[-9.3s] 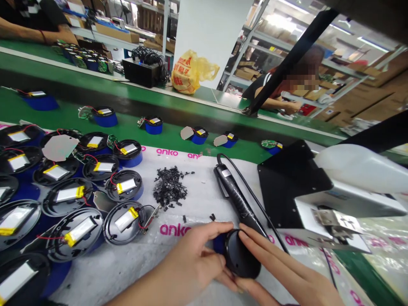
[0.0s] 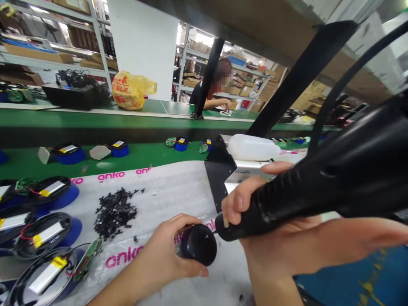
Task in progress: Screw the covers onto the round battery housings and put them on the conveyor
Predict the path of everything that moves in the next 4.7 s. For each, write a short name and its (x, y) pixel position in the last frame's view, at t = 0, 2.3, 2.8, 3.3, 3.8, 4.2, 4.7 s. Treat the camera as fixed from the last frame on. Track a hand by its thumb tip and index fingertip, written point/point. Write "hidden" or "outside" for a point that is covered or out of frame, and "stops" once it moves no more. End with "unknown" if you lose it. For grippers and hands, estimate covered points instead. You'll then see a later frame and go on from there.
round blue battery housing: (191, 243) outside stops
round black cover: (201, 244) outside stops
black electric screwdriver: (316, 183) hidden (192, 198) stops
round blue battery housing with wired circuit board: hidden (119, 219) (166, 265) (173, 271) (174, 260) (174, 256) (177, 257)
left hand: (209, 278)/(205, 228) (132, 225)/(142, 200) (148, 190)/(147, 186) (154, 201)/(156, 201) (158, 225)/(157, 222) (154, 220)/(156, 216) (160, 226)/(158, 225)

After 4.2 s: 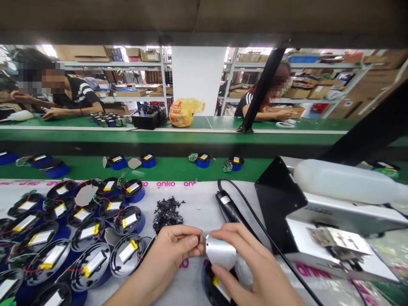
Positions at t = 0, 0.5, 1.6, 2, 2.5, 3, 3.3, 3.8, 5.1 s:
small black plastic piece: (203, 237) (208, 247) (199, 244) (200, 245) (202, 242) hidden hidden hidden hidden
left hand: (203, 237)/(203, 232) (208, 245)/(205, 242) (203, 234)/(201, 253) (204, 237)/(201, 255) (211, 246)/(208, 247) outside/(234, 259) outside/(232, 260) (234, 278)/(230, 267) (222, 268)/(227, 259)
right hand: (221, 262)/(207, 238) (223, 256)/(239, 266) (208, 249)/(212, 256) (209, 252)/(210, 260) (218, 260)/(208, 244) (239, 284)/(233, 255) outside/(237, 282) (239, 303)/(226, 273) (235, 299)/(223, 274)

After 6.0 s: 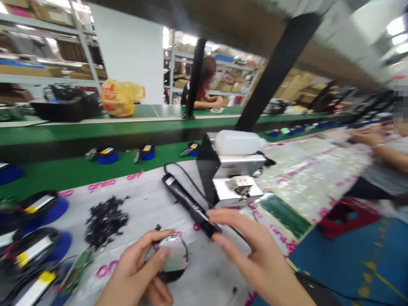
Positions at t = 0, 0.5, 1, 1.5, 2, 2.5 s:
round black cover: hidden (263, 166) (242, 255) (222, 249) (197, 269) (193, 266)
right hand: (224, 226)/(218, 213) (255, 167)/(255, 159) (251, 268)/(226, 228) (239, 236)/(223, 216) (193, 293)/(192, 254) (199, 276)/(187, 247)

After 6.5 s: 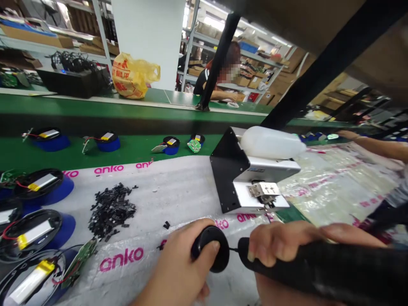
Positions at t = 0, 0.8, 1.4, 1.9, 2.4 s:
black electric screwdriver: (331, 268) (316, 245) (300, 222) (394, 172) outside
left hand: (218, 241)/(220, 232) (225, 290)/(222, 233) (226, 291)/(224, 236) (226, 271)/(223, 224) (220, 284)/(212, 215)

